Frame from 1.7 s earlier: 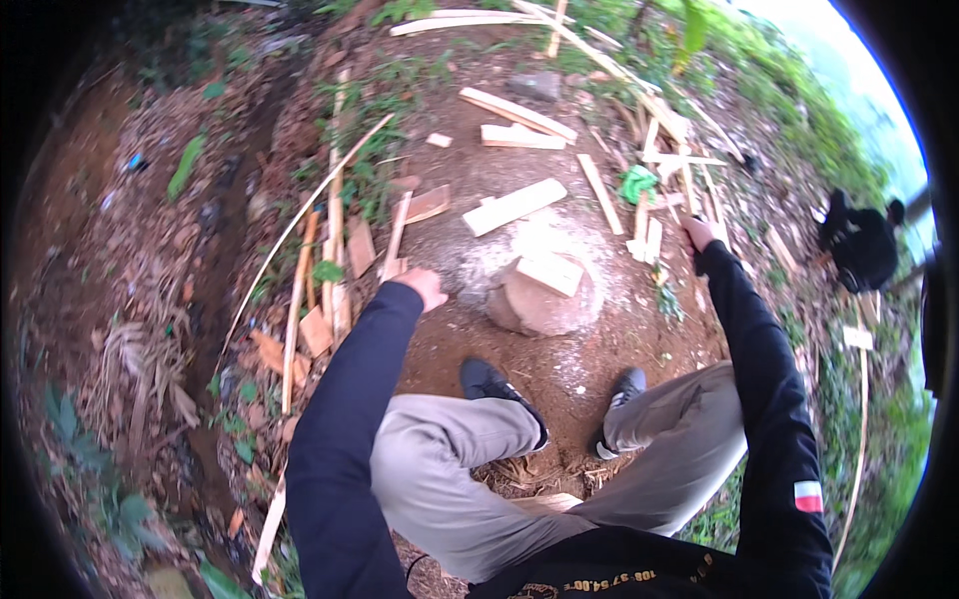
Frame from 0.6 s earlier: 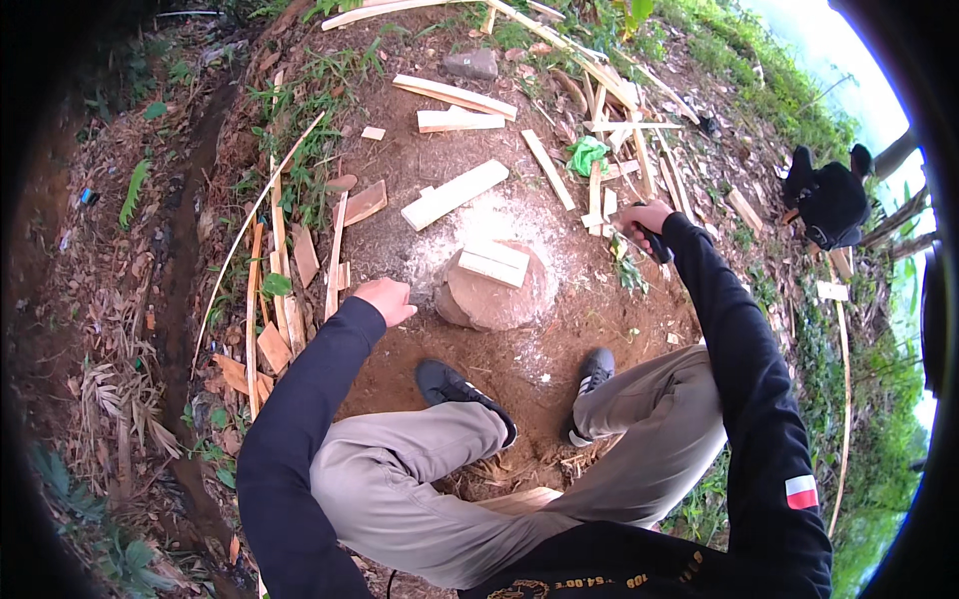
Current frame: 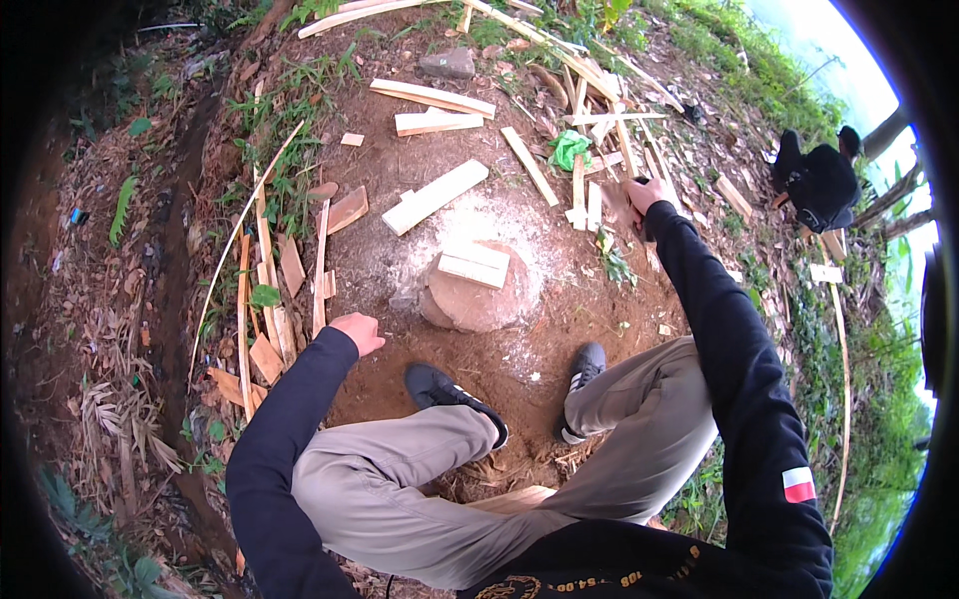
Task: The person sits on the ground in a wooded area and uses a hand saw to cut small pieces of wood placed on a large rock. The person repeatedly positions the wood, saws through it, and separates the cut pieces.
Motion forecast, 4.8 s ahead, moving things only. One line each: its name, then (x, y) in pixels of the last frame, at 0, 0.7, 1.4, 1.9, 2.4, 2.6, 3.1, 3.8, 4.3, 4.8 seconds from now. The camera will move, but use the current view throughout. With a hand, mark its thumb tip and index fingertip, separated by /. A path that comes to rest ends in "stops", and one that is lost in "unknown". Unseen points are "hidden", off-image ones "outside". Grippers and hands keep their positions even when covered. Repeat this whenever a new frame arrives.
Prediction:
hand saw with orange and black handle: (625, 207) (611, 207) (617, 211) (623, 194) (608, 215) (608, 214) (605, 214) (607, 213) (604, 216) (620, 201)
left hand: (378, 346)/(365, 343) (378, 345)/(366, 341) (377, 342)/(364, 338) (377, 340)/(365, 334) (436, 290)/(425, 242) (457, 287)/(457, 237) (450, 292)/(455, 251) (443, 258)/(466, 233) (419, 235)/(412, 226) (427, 258)/(423, 256)
right hand: (618, 184)/(625, 203) (621, 177)/(627, 200) (627, 188)/(634, 204) (632, 182)/(638, 202) (617, 199)/(628, 219) (617, 200)/(628, 221) (614, 197)/(626, 220) (610, 204)/(628, 221) (618, 208)/(633, 224) (636, 189)/(644, 209)

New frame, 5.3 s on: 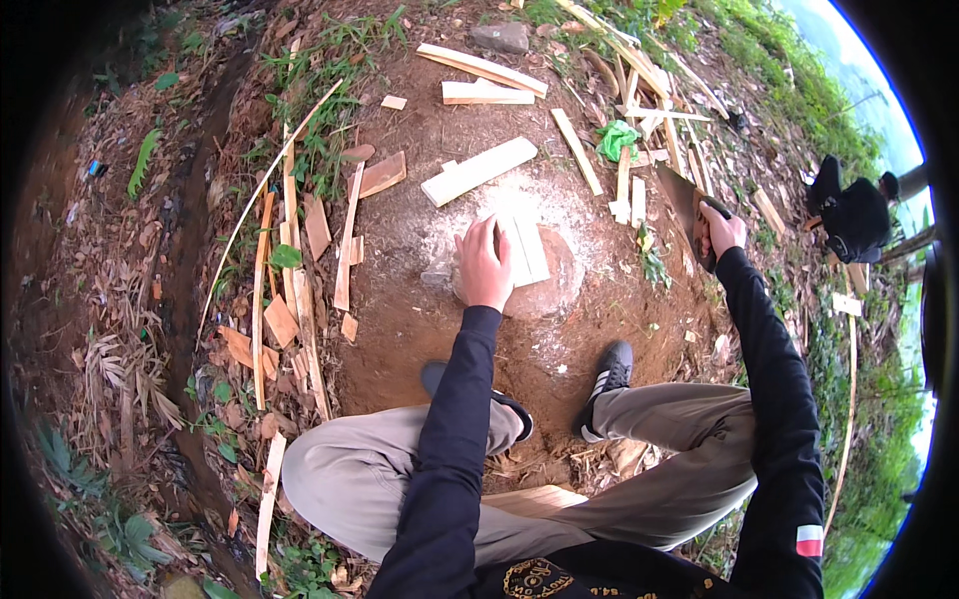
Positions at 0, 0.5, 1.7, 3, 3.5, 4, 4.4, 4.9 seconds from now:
hand saw with orange and black handle: (685, 202) (690, 205) (615, 197) (578, 232) (548, 239) stops
right hand: (702, 202)/(708, 227) (697, 209)/(699, 233) (667, 241)/(670, 264) (621, 329)/(623, 327) (600, 345)/(602, 340) (595, 348)/(599, 344) stops

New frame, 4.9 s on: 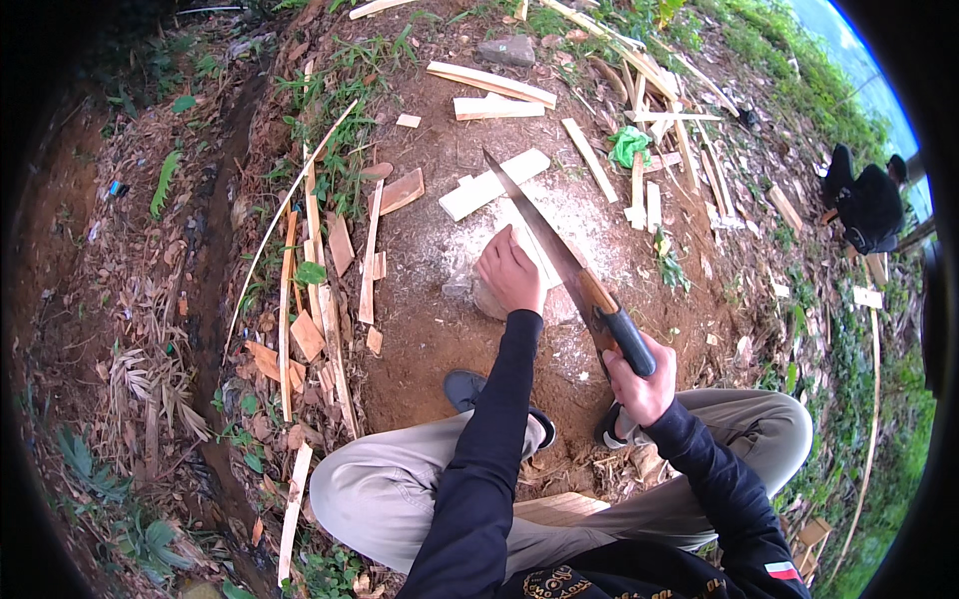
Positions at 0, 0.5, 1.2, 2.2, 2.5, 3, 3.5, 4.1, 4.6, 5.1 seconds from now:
hand saw with orange and black handle: (557, 252) (557, 262) (550, 266) (545, 250) (554, 276) (546, 273) (552, 280) (556, 305) (547, 286) (544, 272)
right hand: (610, 357)/(612, 348) (602, 364)/(605, 359) (582, 381)/(596, 390) (582, 365)/(587, 372) (577, 396)/(585, 399) (559, 382)/(572, 394) (551, 379)/(570, 395) (567, 419)/(578, 427) (562, 400)/(575, 411) (549, 397)/(570, 400)

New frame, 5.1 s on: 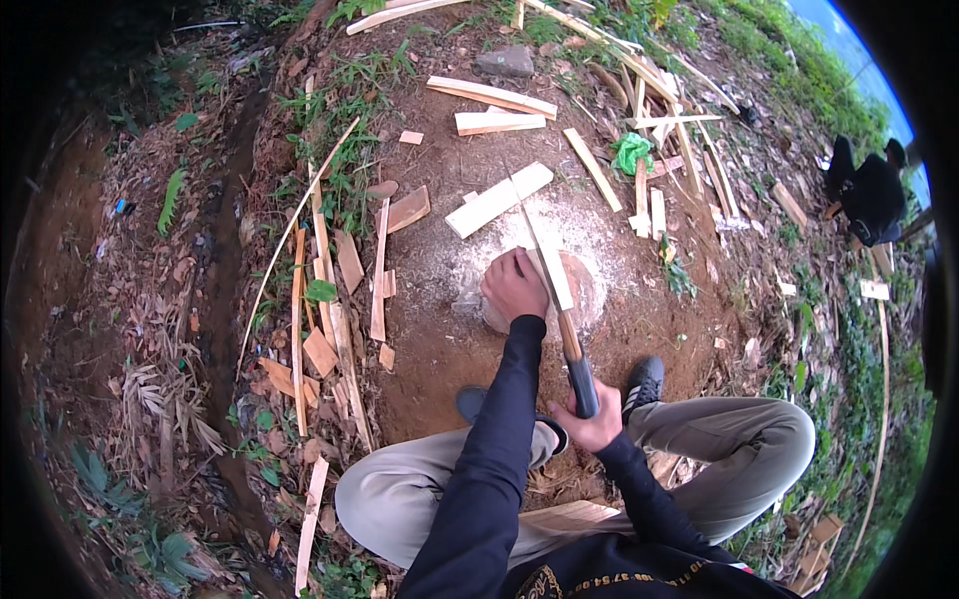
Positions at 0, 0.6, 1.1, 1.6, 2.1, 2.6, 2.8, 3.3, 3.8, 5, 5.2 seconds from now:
hand saw with orange and black handle: (551, 291) (561, 307) (564, 309) (559, 307) (554, 272) (555, 289) (568, 337) (560, 309) (556, 268) (552, 308) (555, 314)
right hand: (558, 411)/(579, 414) (576, 415)/(595, 426) (585, 424)/(596, 434) (580, 412)/(588, 419) (577, 396)/(585, 405) (576, 414)/(586, 421) (582, 452)/(594, 458) (578, 413)/(589, 421) (569, 392)/(580, 401) (561, 424)/(576, 432) (564, 445)/(566, 443)

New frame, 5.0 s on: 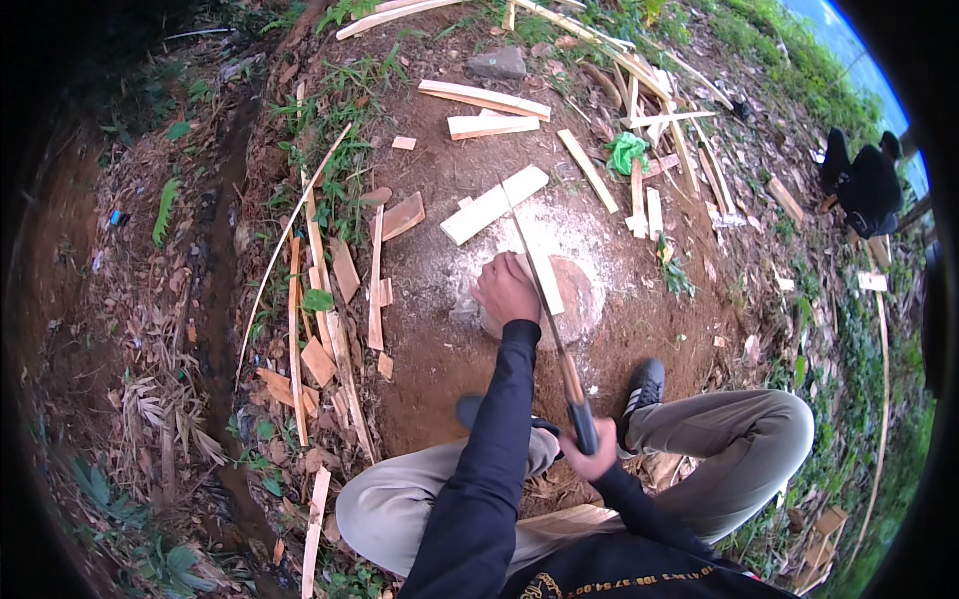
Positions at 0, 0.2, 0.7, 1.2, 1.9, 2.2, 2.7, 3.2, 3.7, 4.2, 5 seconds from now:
hand saw with orange and black handle: (550, 314) (553, 321) (553, 326) (545, 314) (559, 337) (544, 287) (556, 323) (558, 316) (543, 286) (550, 303) (554, 306)
right hand: (562, 432)/(577, 439) (566, 452)/(568, 450) (564, 458)/(581, 469) (553, 428)/(569, 436) (572, 466)/(591, 475) (563, 410)/(577, 419) (573, 450)/(587, 457) (578, 440)/(592, 448) (564, 401)/(578, 409) (569, 414)/(588, 416) (563, 415)/(587, 434)

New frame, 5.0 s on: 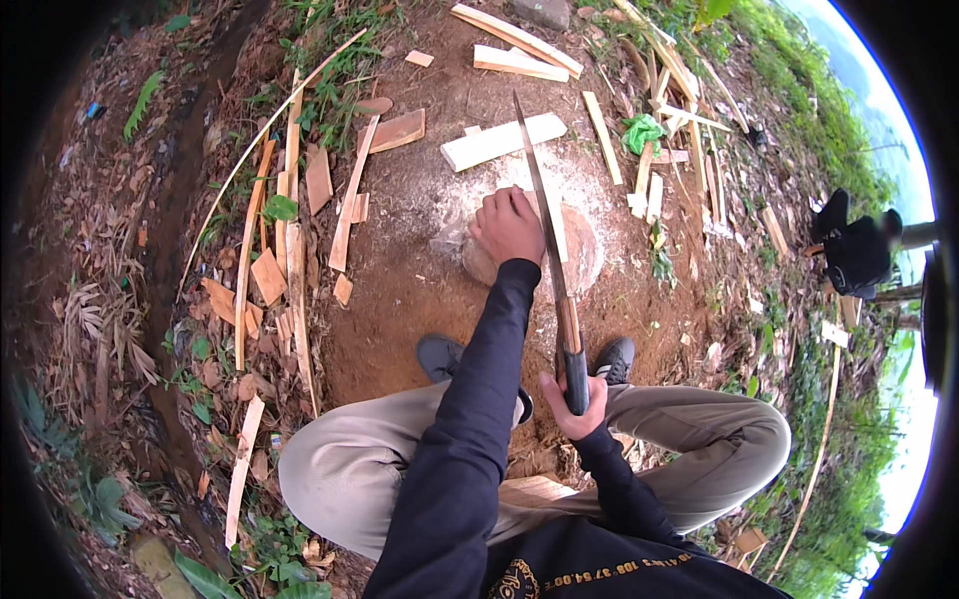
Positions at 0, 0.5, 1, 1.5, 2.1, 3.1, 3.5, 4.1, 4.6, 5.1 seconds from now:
hand saw with orange and black handle: (556, 258) (549, 282) (529, 260) (547, 264) (557, 274) (656, 249) (657, 233) (592, 243) (593, 253) (621, 253)
short pale wood block: (550, 226) (538, 233) (511, 217) (508, 213) (515, 216) (521, 117) (515, 108) (477, 106) (477, 97) (529, 144)
left hand: (517, 190)/(512, 193) (514, 192)/(507, 198) (492, 183)/(483, 187) (501, 178)/(489, 177) (515, 205)/(496, 169) (472, 138)/(538, 120) (460, 136)/(496, 134) (438, 146)/(481, 100) (438, 140)/(473, 81) (489, 201)/(526, 67)
right hand: (544, 378)/(566, 403) (546, 396)/(562, 407) (521, 402)/(536, 407) (528, 395)/(540, 400) (546, 399)/(558, 401) (693, 483)/(720, 486) (705, 509)/(723, 513) (664, 520)/(683, 523) (655, 514)/(679, 518) (652, 507)/(676, 511)

